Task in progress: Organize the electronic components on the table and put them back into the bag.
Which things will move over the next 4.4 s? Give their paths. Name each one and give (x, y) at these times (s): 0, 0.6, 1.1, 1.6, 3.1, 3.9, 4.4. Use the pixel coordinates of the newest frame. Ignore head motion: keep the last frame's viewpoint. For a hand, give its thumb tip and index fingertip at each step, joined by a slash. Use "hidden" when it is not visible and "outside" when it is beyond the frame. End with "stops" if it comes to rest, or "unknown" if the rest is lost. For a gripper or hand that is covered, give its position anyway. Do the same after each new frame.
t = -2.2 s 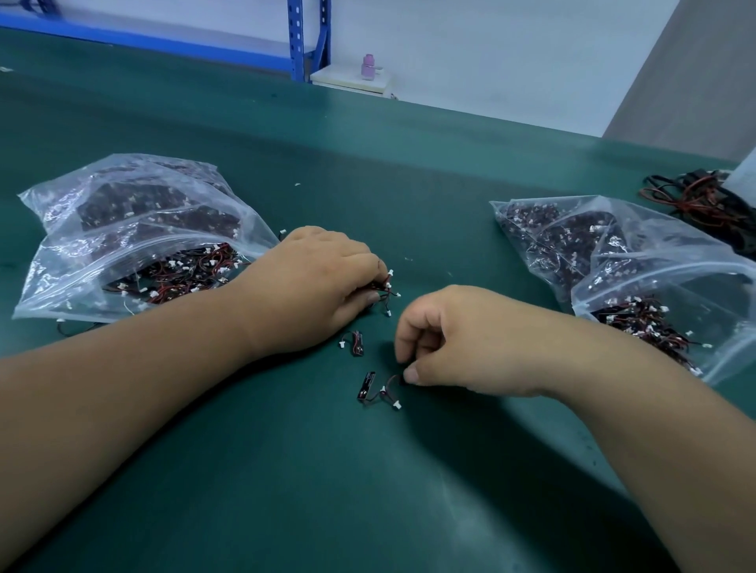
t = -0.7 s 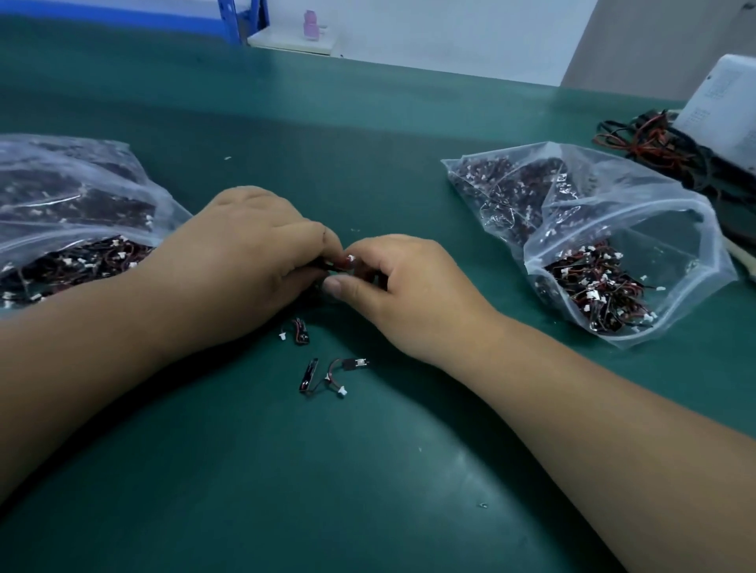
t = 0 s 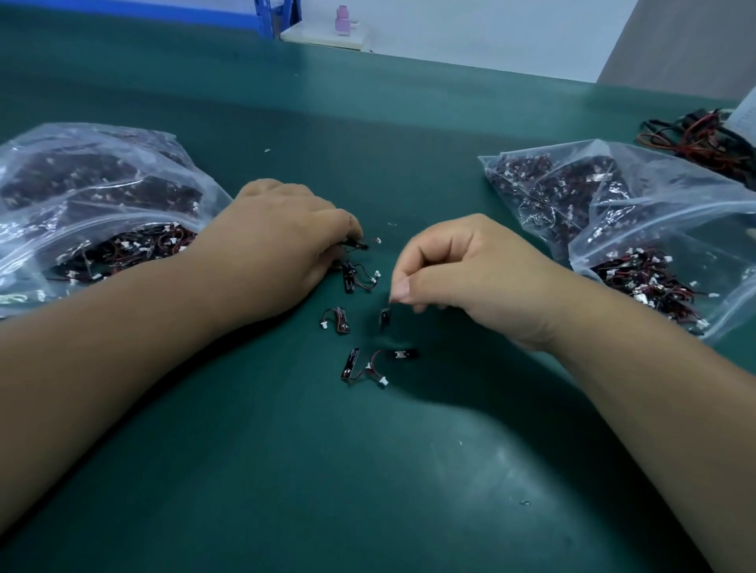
small black component with long lead: (385, 315) (402, 365) (402, 365) (402, 365) (402, 365) (422, 353) (422, 345)
small black component with white plug: hidden (371, 276) (377, 281) (385, 293) (386, 355) stops
small bunch of wired components: (353, 250) (345, 262) (351, 273) (357, 266) (352, 265) (348, 263) (348, 246)
left hand: (344, 242)/(358, 228) (359, 269)/(376, 255) (363, 275)/(361, 268) (354, 257)/(365, 248) (360, 272)/(367, 259) (354, 266)/(361, 257) (332, 239)/(348, 233)
right hand: (397, 293)/(396, 300) (373, 288)/(370, 276) (379, 279)/(378, 285) (406, 274)/(403, 292) (414, 338)/(417, 317) (408, 344)/(417, 298) (402, 266)/(421, 264)

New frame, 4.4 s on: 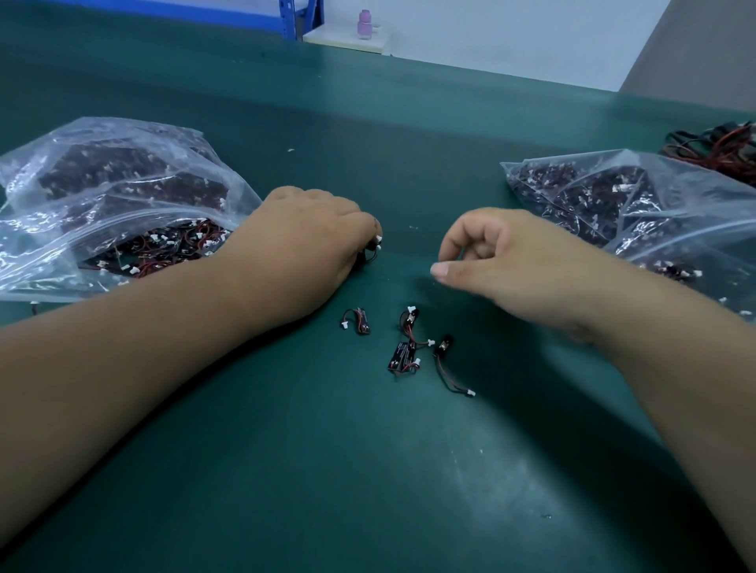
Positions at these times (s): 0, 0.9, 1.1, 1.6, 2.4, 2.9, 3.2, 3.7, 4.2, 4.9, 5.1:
small bunch of wired components: (370, 248) (386, 201) (410, 209) (453, 259) (481, 257) (481, 248) (497, 253) (443, 304) (463, 275) hidden hidden
left hand: (355, 240)/(370, 235) (360, 181)/(383, 178) (377, 190)/(408, 184) (383, 197)/(408, 166) (369, 260)/(387, 256) (391, 246)/(389, 248) (376, 267)/(365, 260) (391, 263)/(390, 264) (398, 272)/(401, 281) (393, 269)/(422, 257) (401, 276)/(424, 260)
right hand: (424, 270)/(443, 269) (436, 213)/(421, 225) (445, 177)/(382, 231) (439, 194)/(414, 210) (447, 245)/(445, 230) (463, 240)/(461, 228) (459, 249)/(468, 241) (430, 284)/(447, 292) (460, 288)/(443, 269) (424, 280)/(435, 258) (457, 258)/(444, 250)

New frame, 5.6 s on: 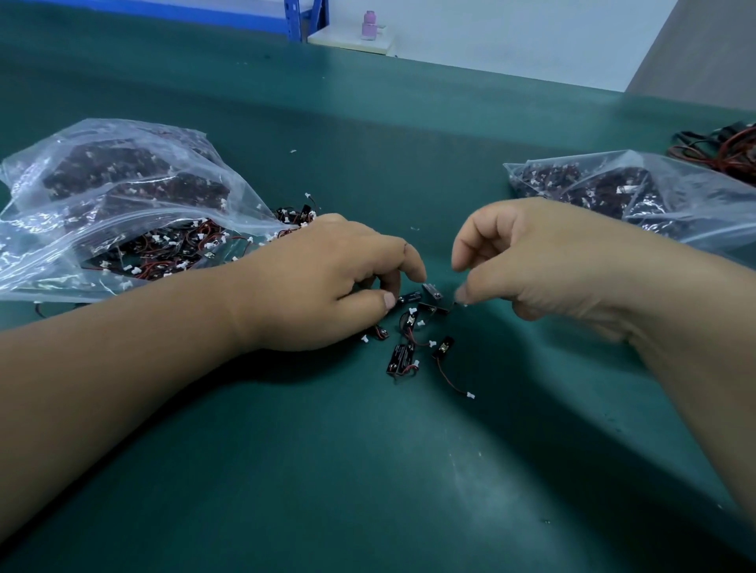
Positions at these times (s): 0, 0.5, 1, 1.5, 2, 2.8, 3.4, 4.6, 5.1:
small bunch of wired components: hidden (467, 279) (459, 283) (469, 283) (460, 279) (499, 301) (495, 341) (496, 336) (454, 285)
left hand: (393, 296)/(423, 277) (380, 308)/(413, 272) (386, 309)/(411, 276) (384, 309)/(408, 278) (388, 309)/(409, 279) (391, 312)/(408, 279) (392, 313)/(409, 281) (387, 304)/(410, 292) (390, 296)/(394, 298)
right hand: (457, 298)/(445, 267) (466, 268)/(458, 259) (455, 283)/(443, 241) (474, 281)/(458, 263) (464, 279)/(453, 276) (437, 254)/(447, 276) (450, 258)/(443, 263) (457, 308)/(480, 303) (442, 255)/(460, 259)

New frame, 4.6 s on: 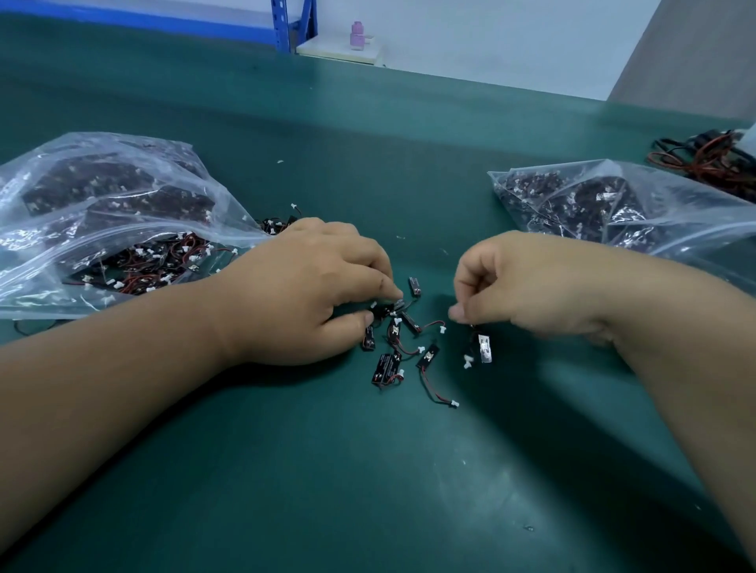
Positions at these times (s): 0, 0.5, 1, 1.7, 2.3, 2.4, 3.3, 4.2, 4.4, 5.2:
small bunch of wired components: (480, 344) (437, 294) (442, 284) (446, 302) (446, 302) (446, 302) (446, 302) (446, 302) (446, 302) hidden
handful of wired components: hidden hidden hidden hidden hidden hidden (407, 332) (407, 332) (407, 332) (506, 330)
tangled clump of wired components: hidden hidden hidden hidden hidden hidden (357, 229) (337, 245) (337, 246) hidden
left hand: (372, 313)/(395, 301) (374, 306)/(379, 307) (381, 307)/(390, 293) (405, 358)/(421, 264) (363, 267)/(390, 241) (379, 260)/(396, 234) (358, 235)/(363, 206) (341, 242)/(343, 223) (342, 242)/(342, 222) (344, 246)/(341, 232)
right hand: (441, 317)/(464, 311) (427, 264)/(443, 268) (438, 246)/(436, 262) (426, 340)/(470, 321) (422, 273)/(443, 280) (417, 225)/(431, 247) (440, 244)/(425, 228) (466, 191)/(392, 223) (436, 197)/(390, 221) (387, 321)/(441, 345)

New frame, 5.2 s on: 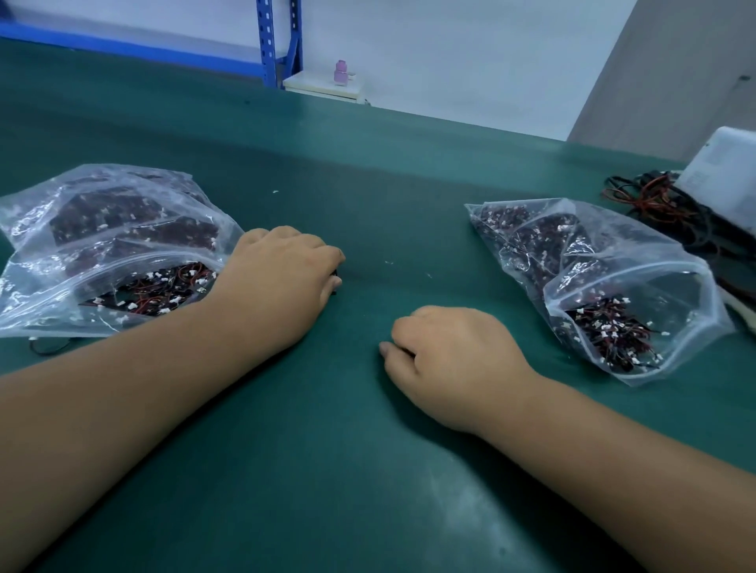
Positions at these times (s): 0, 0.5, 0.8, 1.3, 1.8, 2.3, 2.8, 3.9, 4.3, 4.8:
handful of wired components: (483, 343) (545, 341) (522, 380) (602, 290) hidden hidden hidden hidden hidden hidden
flat black component with white plug: hidden hidden (459, 534) (459, 534) (463, 525) (603, 317) hidden hidden hidden hidden
tangled clump of wired components: hidden hidden hidden hidden hidden (281, 273) (326, 273) (379, 317) (375, 321) (377, 310)
left hand: (339, 270)/(335, 258) (339, 273)/(338, 258) (340, 273)/(338, 258) (341, 272)/(335, 261) (366, 309)/(374, 288) (401, 340)/(404, 292) (342, 289)/(316, 250) (387, 322)/(388, 312) (372, 317)/(384, 312) (371, 308)/(378, 290)
right hand: (380, 337)/(428, 357) (517, 292)/(537, 308) (499, 316)/(506, 353) (575, 290)/(610, 305) outside/(434, 475) (610, 322)/(617, 325) (552, 379)/(548, 388) (394, 321)/(402, 327) (384, 324)/(388, 292) (420, 293)/(424, 313)

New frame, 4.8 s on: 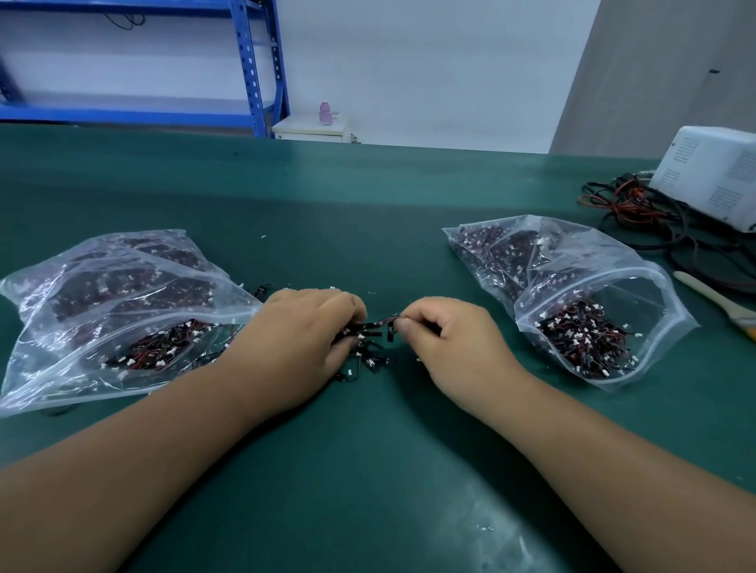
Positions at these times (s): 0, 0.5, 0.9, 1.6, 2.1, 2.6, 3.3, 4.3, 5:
tangled clump of wired components: (361, 340) (360, 350) (375, 352) (388, 368) (375, 353) (358, 339) (326, 340) hidden (336, 321)
small black component with curved lead: (392, 327) (406, 315) (419, 301) (397, 330) (407, 349) (412, 373) stops
left hand: (353, 340)/(358, 323) (318, 313)/(340, 297) (364, 352)/(368, 341) (380, 376)/(387, 369) (363, 347)/(373, 348) (366, 332)/(385, 332) (332, 352)/(341, 331) (391, 313)/(391, 313) (328, 337)/(317, 337)
right hand: (399, 321)/(403, 339) (419, 301)/(418, 321) (418, 294)/(437, 305) (414, 305)/(425, 334) (417, 341)/(423, 355) (419, 345)/(422, 355) (428, 365)/(426, 360) (382, 326)/(392, 318) (434, 347)/(410, 349)

